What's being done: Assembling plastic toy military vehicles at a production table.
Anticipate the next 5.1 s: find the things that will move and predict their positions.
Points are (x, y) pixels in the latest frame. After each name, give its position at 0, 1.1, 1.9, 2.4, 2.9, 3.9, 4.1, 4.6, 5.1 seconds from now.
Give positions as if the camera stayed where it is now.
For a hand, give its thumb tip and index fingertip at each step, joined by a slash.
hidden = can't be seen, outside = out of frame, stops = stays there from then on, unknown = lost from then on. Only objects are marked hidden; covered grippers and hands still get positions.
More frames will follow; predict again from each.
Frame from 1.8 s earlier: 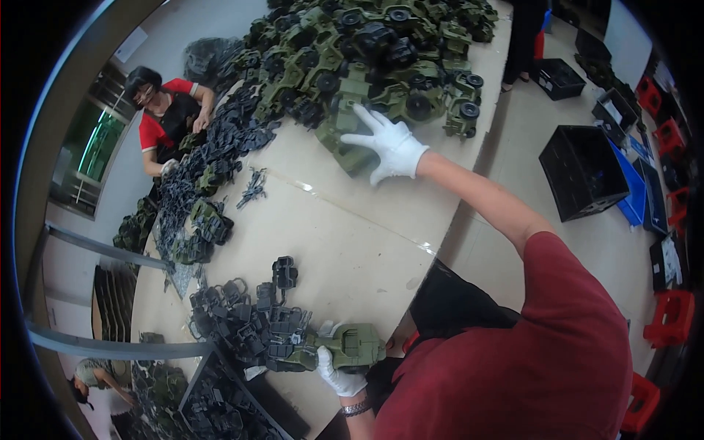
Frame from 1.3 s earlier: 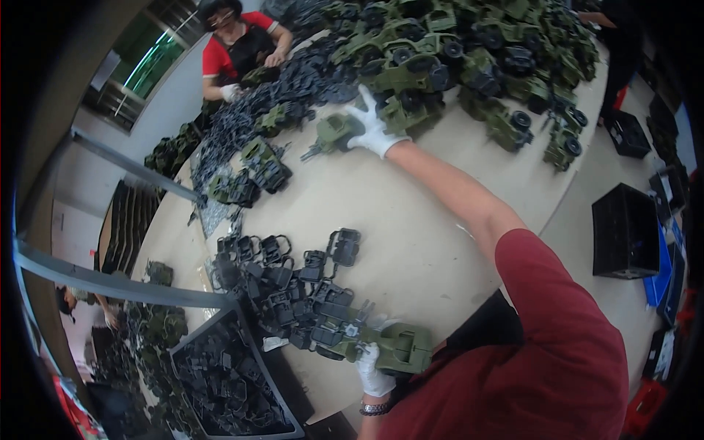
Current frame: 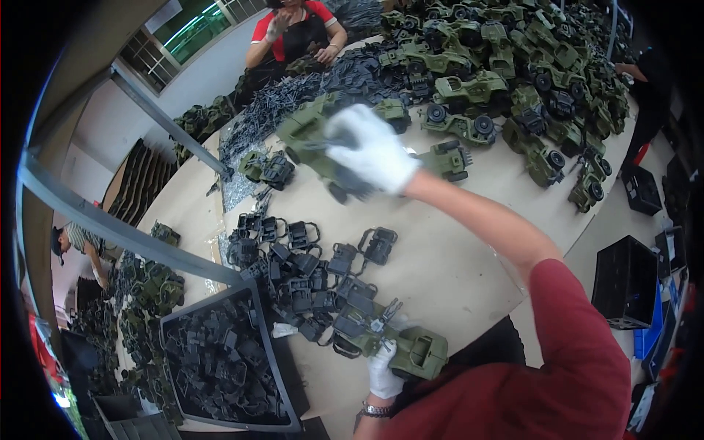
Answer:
green toy military vehicle: (394, 339) (387, 292) (397, 290) (400, 295) (401, 294) (337, 361) (346, 366) (348, 367) (358, 375)
green toy military vehicle: (324, 145) (460, 181) stops
green toy military vehicle: (440, 162) (425, 113) hidden hidden hidden hidden hidden hidden hidden
green toy military vehicle: hidden hidden hidden (314, 107) (421, 134) hidden hidden hidden hidden
dark gray plastic seat frame: (378, 244) (378, 244) (378, 244) (378, 244) (378, 244) (390, 245) (426, 269) (419, 366) (423, 372)
left hand: (391, 344)/(391, 322) (382, 293)/(390, 281) (393, 289)/(403, 280) (398, 294)/(408, 283) (385, 286)/(401, 274) (311, 371)/(323, 329) (318, 376)/(326, 337) (348, 370)/(344, 343) (369, 373)/(353, 349)
right hand: (333, 151)/(335, 136) (425, 129)/(411, 104) (286, 124)/(285, 125) (330, 108)/(314, 90) (447, 154)/(445, 117) (374, 237)/(368, 225) (418, 250)/(415, 239) (421, 388)/(397, 334) (424, 394)/(401, 346)

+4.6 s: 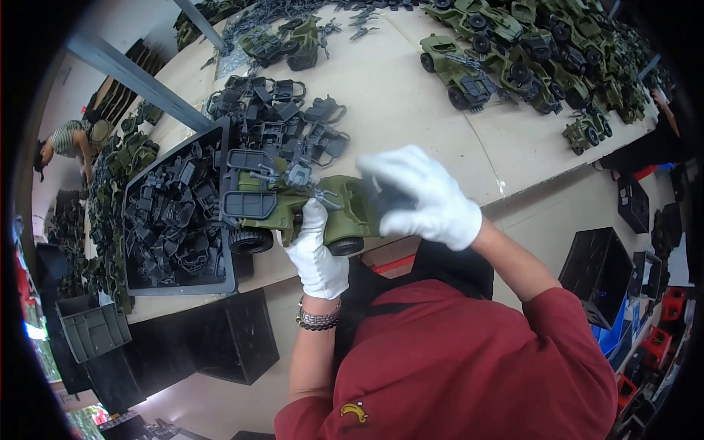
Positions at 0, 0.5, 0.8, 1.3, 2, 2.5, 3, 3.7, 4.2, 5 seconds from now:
green toy military vehicle: (303, 206) (312, 206) (317, 201) (349, 197) (355, 192) (95, 175) hidden hidden hidden hidden
green toy military vehicle: (455, 73) (455, 73) (455, 73) (455, 73) (455, 73) (456, 67) (419, 119) (305, 249) (305, 208) (313, 180)
dark gray plastic seat frame: (385, 198) (387, 210) (384, 215) (387, 190) (391, 149) hidden hidden hidden hidden hidden
dark gray plastic seat frame: hidden hidden hidden hidden hidden hidden hidden (344, 134) (376, 158) (379, 146)
left hand: (302, 201)/(304, 181) (325, 206)/(313, 183) (343, 208)/(317, 185) (307, 176)/(347, 161) (331, 170)/(375, 149) (56, 194)/(75, 182) (297, 194)/(353, 208) (265, 245)/(329, 220) (283, 203)/(296, 184) (306, 168)/(296, 160)
right hand: (382, 236)/(365, 161) (385, 247)/(367, 177) (388, 259)/(368, 185) (370, 250)/(379, 164) (383, 211)/(402, 129) (450, 90)/(488, 50) (466, 122)/(450, 76) (355, 145)/(336, 124) (388, 174)/(377, 158) (379, 135)/(369, 129)

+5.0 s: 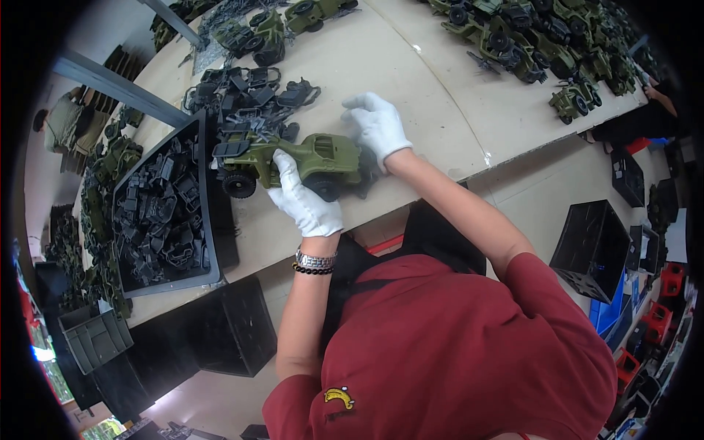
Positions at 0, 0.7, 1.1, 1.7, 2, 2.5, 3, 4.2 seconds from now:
green toy military vehicle: (292, 164) (290, 178) (294, 178) (287, 176) (284, 179) (287, 184) (275, 170) (94, 186)
dark gray plastic seat frame: (357, 123) (402, 120) (393, 133) (366, 178) (367, 180) (369, 187) (354, 177) hidden
left hand: (280, 151)/(271, 145) (277, 171)/(266, 161) (278, 175)/(271, 163) (295, 180)/(269, 168) (300, 184)/(270, 170) (315, 187)/(269, 172) (276, 168)/(251, 153) (57, 211)/(73, 207)
right hand: (356, 112)/(345, 107) (396, 156)/(396, 132) (403, 149)/(377, 120) (363, 225)/(342, 146) (361, 220)/(342, 140) (370, 246)/(346, 144) (349, 255)/(334, 117) (313, 20)/(289, 7)

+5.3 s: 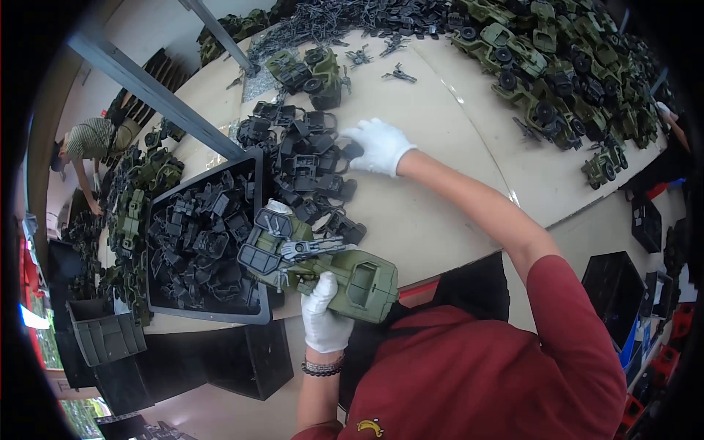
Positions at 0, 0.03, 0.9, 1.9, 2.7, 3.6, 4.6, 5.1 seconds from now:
green toy military vehicle: (321, 266) (324, 268) (328, 250) (355, 258) (123, 188) hidden hidden hidden
green toy military vehicle: hidden hidden hidden (393, 35) (379, 58) (396, 280) (311, 311) (341, 280)
dark gray plastic seat frame: (353, 151) (358, 150) (404, 241) (401, 242) hidden hidden hidden hidden
dark gray plastic seat frame: (347, 229) (347, 229) (347, 229) (347, 229) (347, 229) hidden (341, 238) (426, 196)
left hand: (325, 277)/(326, 249) (327, 277)/(329, 250) (342, 247)/(331, 226) (328, 237)/(372, 213) (85, 209)/(105, 201) (335, 287)/(394, 256) (291, 314)/(322, 274) (321, 274)/(340, 245)
right hand: (352, 160)/(347, 129) (360, 162)/(357, 132) (398, 277)/(378, 208) (398, 341)/(403, 245) (390, 73)/(398, 40) (469, 145)/(460, 93) (357, 241)/(338, 230) (420, 173)/(429, 170)

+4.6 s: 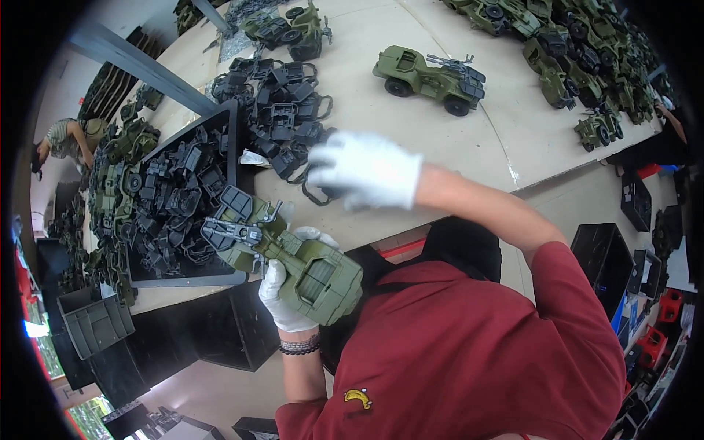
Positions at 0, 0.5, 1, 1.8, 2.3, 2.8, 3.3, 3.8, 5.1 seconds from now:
green toy military vehicle: (286, 258) (321, 224) (321, 204) (326, 200) (371, 170) (65, 175) hidden hidden hidden
green toy military vehicle: (429, 79) (429, 79) (429, 79) (429, 79) (429, 79) (418, 73) (379, 203) (311, 232) (331, 194)
dark gray plastic seat frame: (322, 185) (412, 143) (401, 156) (378, 201) (385, 157) hidden hidden hidden hidden
dark gray plastic seat frame: hidden hidden hidden hidden hidden hidden hidden (342, 101) (404, 206)
dark gray plastic seat frame: hidden hidden hidden hidden hidden hidden hidden (321, 89) (344, 89)
left hand: (268, 269)/(302, 225) (300, 223)/(321, 193) (309, 195)/(310, 178) (322, 188)/(310, 169) (330, 162)/(370, 145) (35, 195)/(59, 179) (303, 175)/(396, 193) (294, 231)/(336, 206) (366, 200)/(337, 179)
right hand: (340, 189)/(319, 177) (407, 120)/(416, 118) (397, 190)/(386, 135) (389, 267)/(358, 153) (392, 220)/(413, 135) (435, 93)/(442, 49) (431, 183)/(395, 152) (354, 121)/(358, 110) (396, 269)/(376, 162)

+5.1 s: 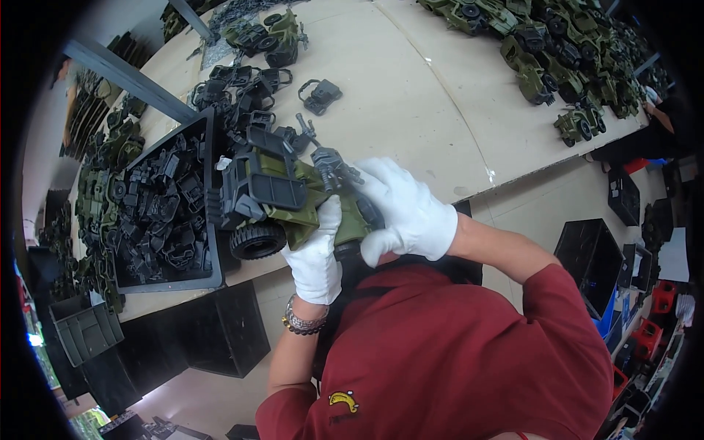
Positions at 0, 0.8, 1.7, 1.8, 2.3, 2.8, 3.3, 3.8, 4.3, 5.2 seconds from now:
green toy military vehicle: (299, 200) (280, 173) hidden hidden hidden hidden hidden hidden hidden hidden
green toy military vehicle: hidden (286, 3) (332, 21) (331, 34) (276, 166) (247, 195) (249, 208) (264, 200) (256, 206) (263, 147)
dark gray plastic seat frame: (368, 209) (309, 136) hidden hidden hidden hidden hidden hidden hidden hidden
dark gray plastic seat frame: (320, 97) (320, 97) (320, 97) (320, 97) (320, 97) (320, 97) (354, 89) (358, 194) (352, 202) (318, 120)
left hand: (333, 204)/(306, 185) (264, 160)/(301, 140) (248, 177)/(223, 149) (306, 185)/(257, 140) (337, 204)/(270, 164) (299, 195)/(279, 176) (264, 196)/(273, 176) (285, 196)/(288, 173) (275, 203)/(277, 179) (277, 145)/(319, 124)
right hand: (362, 271)/(341, 167) (311, 207)/(298, 118) (341, 24)/(348, 22) (347, 30)/(356, 32) (323, 96)/(315, 114) (295, 75)/(306, 65) (340, 114)/(341, 83) (353, 225)/(326, 168) (353, 239)/(326, 181) (314, 182)/(313, 102)

